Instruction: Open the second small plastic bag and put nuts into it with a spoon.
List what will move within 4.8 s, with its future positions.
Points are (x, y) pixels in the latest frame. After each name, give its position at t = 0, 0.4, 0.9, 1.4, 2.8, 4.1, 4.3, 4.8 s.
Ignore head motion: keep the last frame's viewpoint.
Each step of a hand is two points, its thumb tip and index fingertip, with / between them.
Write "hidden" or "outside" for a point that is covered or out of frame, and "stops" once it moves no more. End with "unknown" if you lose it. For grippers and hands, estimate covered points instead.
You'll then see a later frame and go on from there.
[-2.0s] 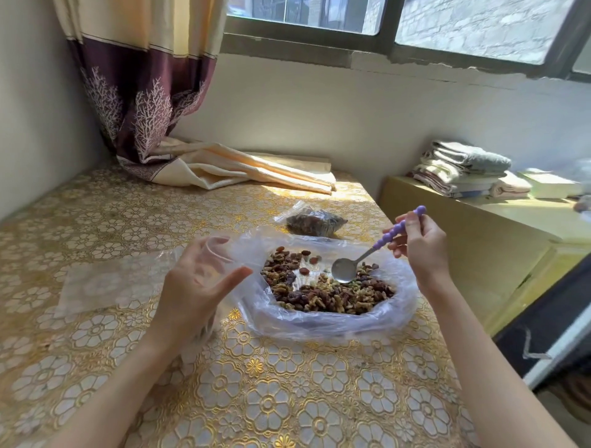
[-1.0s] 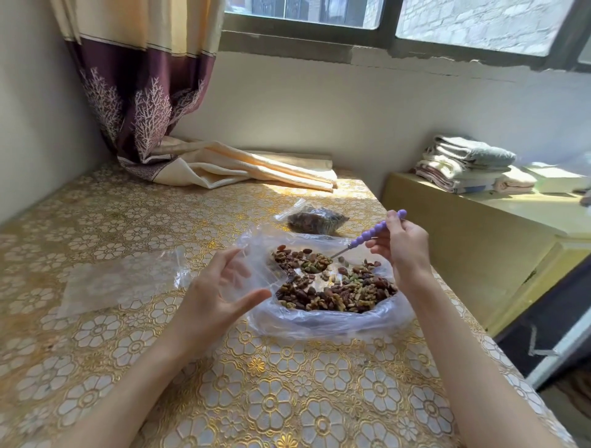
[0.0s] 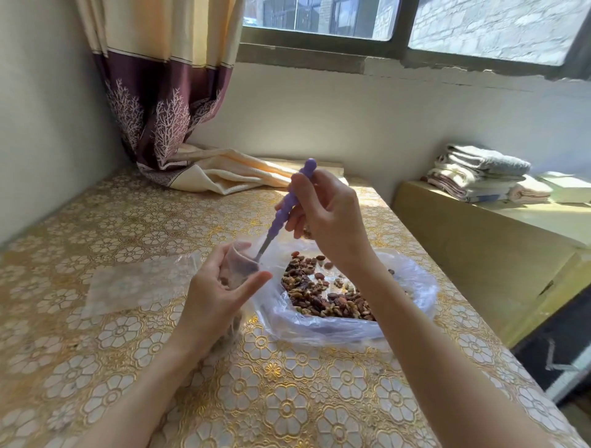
metal spoon with purple handle: (274, 228) (327, 212) (391, 250) (371, 264) (305, 232) (370, 251) (350, 258) (340, 262)
small clear plastic zip bag: (233, 296) (236, 290) (236, 286) (251, 287) (233, 282) (228, 288) (228, 288) (233, 287)
left hand: (273, 276)/(256, 248) (260, 268)/(247, 238) (253, 259)/(237, 230) (280, 286)/(256, 238) (256, 302)/(238, 269) (242, 306)/(234, 262) (240, 307)/(234, 267) (249, 306)/(238, 270)
right hand: (296, 174)/(292, 195) (375, 173)/(357, 191) (426, 218)/(413, 232) (405, 233)/(390, 250) (342, 197)/(328, 214) (403, 226)/(390, 239) (385, 233)/(371, 246) (373, 239)/(359, 252)

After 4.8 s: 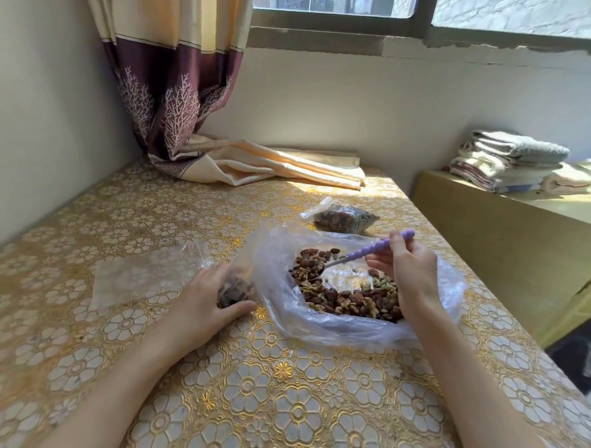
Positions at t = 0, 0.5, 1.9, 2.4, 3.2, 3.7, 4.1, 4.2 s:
metal spoon with purple handle: (356, 255) (370, 228) (392, 254) (372, 266) (340, 230) (299, 245) (385, 236) (395, 243)
left hand: (258, 301)/(247, 262) (264, 299)/(252, 267) (266, 308)/(247, 256) (266, 309)/(247, 255) (267, 298)/(246, 255) (270, 301)/(246, 255) (269, 307)/(244, 253) (269, 308)/(244, 253)
right hand: (393, 231)/(377, 244) (420, 207)/(397, 218) (430, 218)/(415, 231) (402, 232)/(390, 249) (390, 204)/(371, 220) (338, 230)/(326, 234) (434, 211)/(416, 224) (441, 211)/(423, 225)

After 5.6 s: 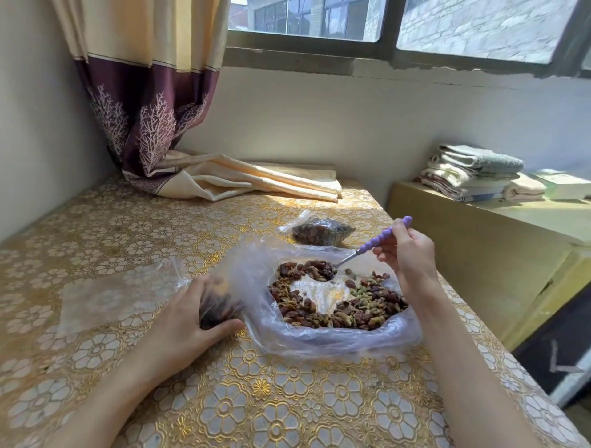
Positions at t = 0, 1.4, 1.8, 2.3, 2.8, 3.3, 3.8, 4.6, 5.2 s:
metal spoon with purple handle: (361, 249) (375, 233) (388, 239) (379, 250) (379, 259) (351, 228) (284, 225) (395, 249) (372, 278)
small clear plastic zip bag: (224, 297) (211, 294) (218, 296) (221, 299) (232, 301) stops
left hand: (243, 326)/(226, 279) (238, 309)/(223, 277) (240, 311)/(229, 278) (242, 313)/(229, 280) (251, 331)/(234, 280) stops
right hand: (395, 221)/(381, 236) (412, 207)/(395, 216) (415, 209)/(403, 219) (391, 213)/(383, 227) (388, 226)/(382, 243) (375, 197)/(366, 208) (304, 175)/(300, 192) (429, 224)/(419, 232) (394, 247)/(387, 260)

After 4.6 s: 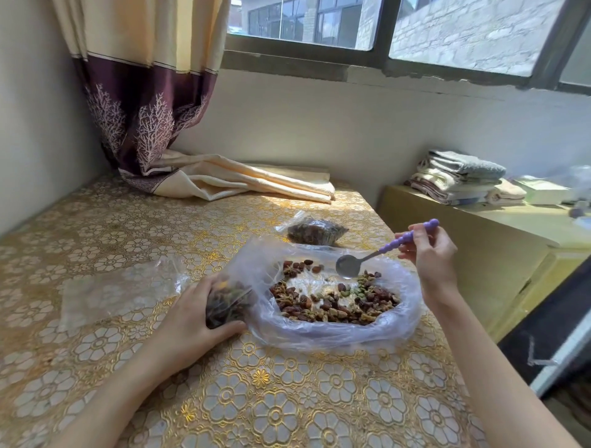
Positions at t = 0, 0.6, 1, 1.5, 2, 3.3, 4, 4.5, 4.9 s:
metal spoon with purple handle: (386, 248) (365, 276) (361, 273) (338, 232) (263, 243) (363, 264) (335, 270) (346, 239) (288, 238)
right hand: (418, 225)/(408, 232) (386, 247)/(378, 258) (387, 244)/(379, 258) (374, 203)/(362, 217) (284, 198)/(284, 212) (389, 229)/(382, 242) (367, 245)/(357, 256) (385, 216)/(372, 227) (319, 200)/(311, 212)

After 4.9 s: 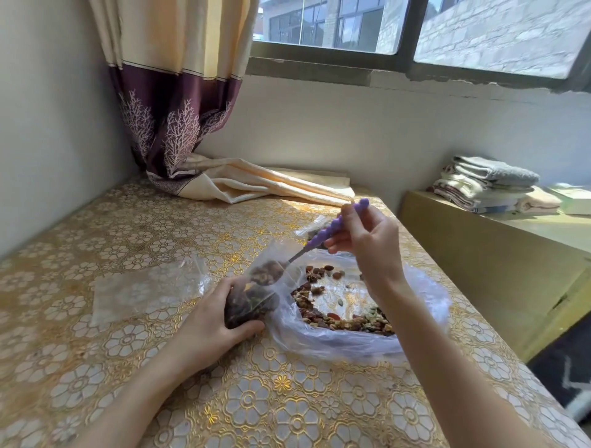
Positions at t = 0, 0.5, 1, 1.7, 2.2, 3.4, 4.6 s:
metal spoon with purple handle: (312, 243) (314, 235) (373, 256) (390, 261) (347, 268) (302, 264) (344, 280)
small clear plastic zip bag: (253, 297) (251, 297) (237, 293) (237, 287) (244, 290) (243, 294) (244, 287)
left hand: (266, 324)/(253, 281) (265, 323)/(251, 279) (256, 309)/(244, 284) (259, 295)/(247, 273) (259, 305)/(250, 271) (259, 312)/(251, 266) (248, 303)/(245, 264)
right hand: (344, 206)/(335, 218) (343, 190)/(337, 205) (407, 226)/(397, 238) (419, 231)/(412, 241) (380, 251)/(369, 259) (336, 251)/(327, 250) (376, 251)/(366, 265)

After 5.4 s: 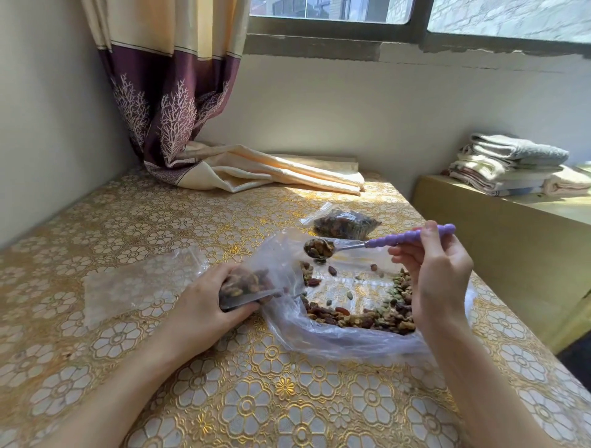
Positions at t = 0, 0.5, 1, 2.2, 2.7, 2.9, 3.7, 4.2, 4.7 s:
metal spoon with purple handle: (375, 243) (309, 255) (304, 252) (349, 257) (356, 259) (361, 249) (320, 246) (378, 253) (350, 266)
small clear plastic zip bag: (248, 287) (244, 285) (240, 286) (232, 287) (248, 287) (251, 288) (250, 292) (240, 286) (236, 281)
left hand: (261, 304)/(253, 275) (269, 308)/(255, 279) (268, 304)/(250, 258) (249, 277)/(238, 260) (266, 297)/(254, 265) (271, 309)/(257, 263) (267, 321)/(250, 246) (256, 307)/(242, 253) (251, 298)/(241, 259)
right hand: (426, 221)/(408, 232) (352, 235)/(340, 243) (346, 242)/(336, 239) (381, 238)/(371, 247) (393, 246)/(377, 255) (403, 236)/(384, 244) (362, 235)/(351, 233) (410, 224)/(403, 238) (385, 237)/(372, 250)

